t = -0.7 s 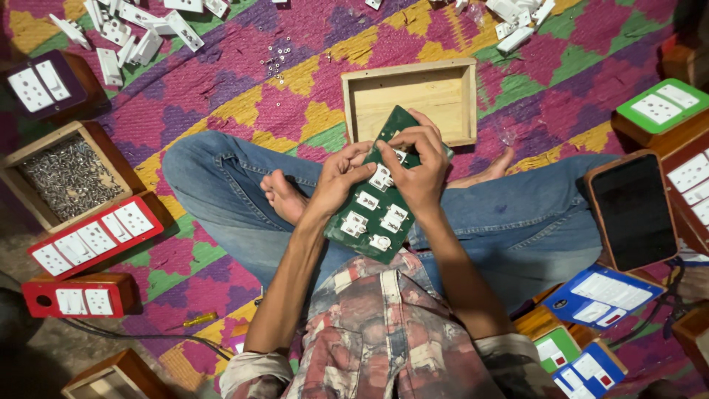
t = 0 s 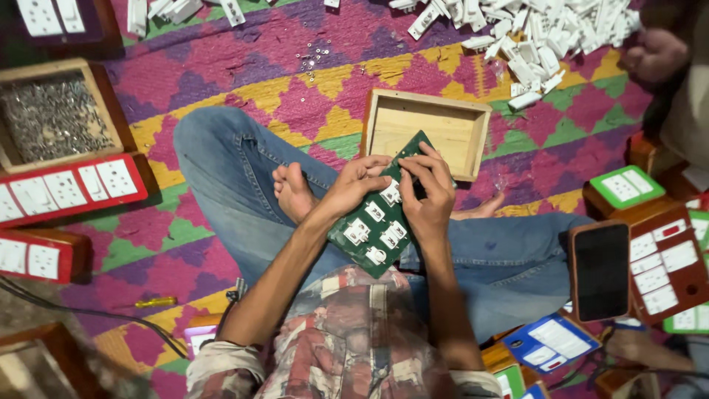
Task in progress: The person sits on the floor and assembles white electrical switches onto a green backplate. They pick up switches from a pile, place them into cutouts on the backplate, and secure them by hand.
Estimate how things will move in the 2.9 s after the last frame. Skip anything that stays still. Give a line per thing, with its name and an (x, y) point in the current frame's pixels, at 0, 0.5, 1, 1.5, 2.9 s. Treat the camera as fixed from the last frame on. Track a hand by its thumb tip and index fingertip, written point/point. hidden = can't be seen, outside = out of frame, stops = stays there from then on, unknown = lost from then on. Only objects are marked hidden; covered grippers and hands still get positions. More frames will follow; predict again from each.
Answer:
left hand: (388, 181)/(395, 164) (394, 182)/(403, 166) (394, 181)/(403, 165) (398, 179)/(407, 165) (403, 177)/(408, 159)
right hand: (404, 171)/(404, 161) (411, 168)/(416, 158) (410, 157)/(410, 148) (392, 123)/(397, 116) (414, 128)/(417, 121)

